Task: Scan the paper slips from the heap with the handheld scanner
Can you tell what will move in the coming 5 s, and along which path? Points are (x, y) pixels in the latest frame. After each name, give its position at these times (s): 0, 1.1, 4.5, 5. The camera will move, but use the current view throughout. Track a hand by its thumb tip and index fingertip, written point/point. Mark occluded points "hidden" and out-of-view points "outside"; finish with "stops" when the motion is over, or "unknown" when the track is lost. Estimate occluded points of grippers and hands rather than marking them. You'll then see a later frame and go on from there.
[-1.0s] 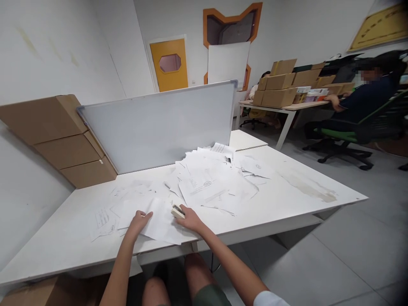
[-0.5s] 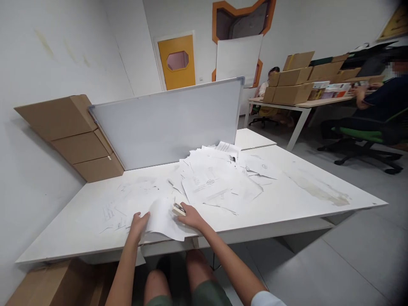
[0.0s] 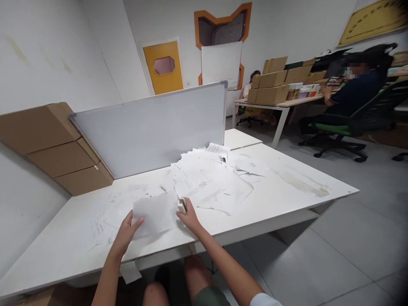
cream stapler-like handheld device: (182, 206) (176, 211) hidden hidden
white paper slips: (155, 215) (151, 207) hidden hidden
right hand: (178, 212)/(178, 202) (171, 218)/(174, 214) unknown

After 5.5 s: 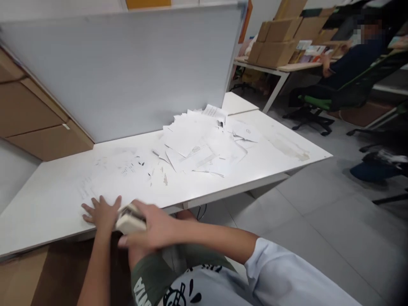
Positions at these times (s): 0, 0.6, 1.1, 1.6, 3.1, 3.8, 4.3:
cream stapler-like handheld device: (131, 221) (158, 190) (168, 179) (185, 169) (172, 175) (178, 174) (184, 173)
white paper slips: hidden (139, 195) (147, 188) (147, 173) (149, 168) (151, 173) (158, 176)
left hand: (119, 196)/(102, 197) (129, 192)/(119, 184) (139, 183)/(129, 174) (128, 179)/(121, 171) (141, 173)/(137, 171) (129, 181)/(130, 176) (141, 183)/(136, 175)
right hand: (127, 231)/(133, 209) (159, 197)/(159, 188) (162, 181)/(168, 172) (179, 170)/(186, 157) (171, 181)/(171, 173) (177, 176)/(170, 170) (184, 180)/(176, 171)

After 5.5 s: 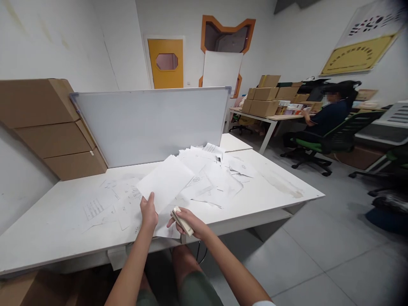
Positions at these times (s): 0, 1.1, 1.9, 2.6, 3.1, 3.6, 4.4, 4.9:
cream stapler-like handheld device: (182, 222) (179, 238) (179, 236) (179, 225) (207, 229) (192, 212) (181, 215) (180, 203)
white paper slips: (166, 182) (169, 205) (174, 205) (172, 199) (181, 166) (185, 166) stops
white paper slips with printed border: (166, 228) (166, 228) (166, 228) (166, 228) (166, 228) (166, 228) (161, 216) (162, 211)
left hand: (153, 192)/(150, 189) (166, 212)/(165, 210) (174, 214)/(176, 215) (169, 196)/(170, 199) (170, 163)/(169, 165) (151, 193)/(145, 184) (145, 217)/(144, 210) (144, 214)/(140, 207)
right hand: (175, 210)/(173, 216) (172, 221)/(169, 232) (172, 220)/(170, 229) (174, 218)/(172, 220) (202, 221)/(200, 222) (186, 205)/(186, 208) (175, 208)/(176, 209) (177, 196)/(175, 198)

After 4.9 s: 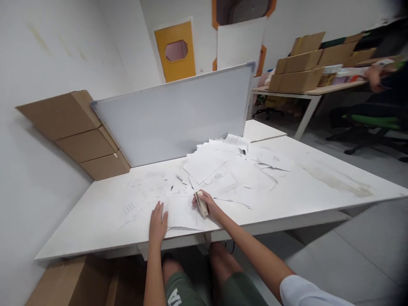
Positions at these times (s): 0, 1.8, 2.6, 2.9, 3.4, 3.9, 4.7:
cream stapler-like handheld device: (201, 204) (197, 196) (204, 202) (205, 206) (209, 210) (207, 212) (220, 211)
white paper slips with printed border: (184, 212) (180, 202) (178, 225) (179, 225) (187, 213) (176, 223) (192, 209)
left hand: (166, 214)/(162, 206) (225, 261)/(226, 272) (186, 245)/(191, 229) (169, 235)/(187, 226) (191, 232)/(196, 216) (191, 231)/(191, 220) (208, 222)/(208, 210)
right hand: (198, 197)/(196, 199) (196, 189)/(191, 195) (195, 203)/(202, 201) (196, 207)/(202, 206) (201, 210)/(202, 204) (203, 216)/(204, 209) (215, 213)/(210, 196)

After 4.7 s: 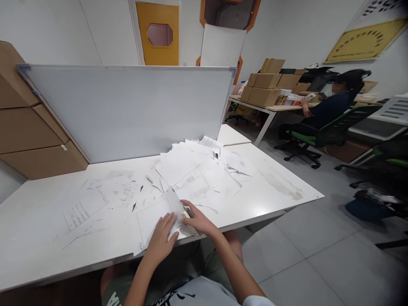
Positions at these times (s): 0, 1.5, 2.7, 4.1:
cream stapler-like handheld device: (189, 218) (193, 220) (197, 217) (203, 243)
white paper slips with printed border: (159, 218) (159, 206) (134, 196) (200, 173)
left hand: (176, 231)/(177, 216) (135, 211)/(133, 206) (141, 205)/(138, 203) (177, 181)/(178, 177)
right hand: (184, 221)/(181, 201) (196, 228)/(185, 217) (192, 217)/(190, 207) (198, 224)/(193, 225)

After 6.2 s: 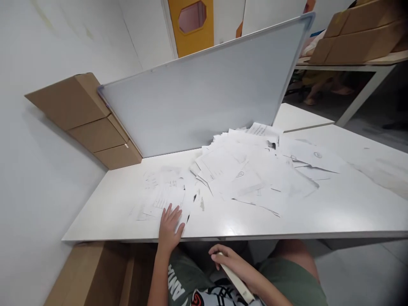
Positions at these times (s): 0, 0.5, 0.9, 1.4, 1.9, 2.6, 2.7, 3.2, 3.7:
cream stapler-like handheld device: (236, 279) (225, 264) (221, 257) (243, 263) (247, 262) (254, 261) (252, 257) (260, 242) (267, 228)
white paper slips with printed text: (167, 204) (189, 211) (200, 216) (213, 219) (220, 228) (215, 222) (215, 221) (229, 210) (225, 199)
left hand: (183, 220)/(183, 209) (173, 209)/(169, 200) (173, 211)/(174, 204) (176, 209)/(172, 199) (200, 219)/(195, 206) (199, 204)/(189, 193) (198, 202)/(190, 194) (195, 188)/(187, 179) (203, 195)/(196, 193)
right hand: (211, 252)/(209, 253) (209, 247)/(204, 244) (213, 236)/(213, 248) (234, 241)/(235, 248) (258, 253)/(266, 258) (238, 246)/(232, 244) (237, 246)/(231, 243) (249, 232)/(245, 237) (257, 222)/(258, 225)

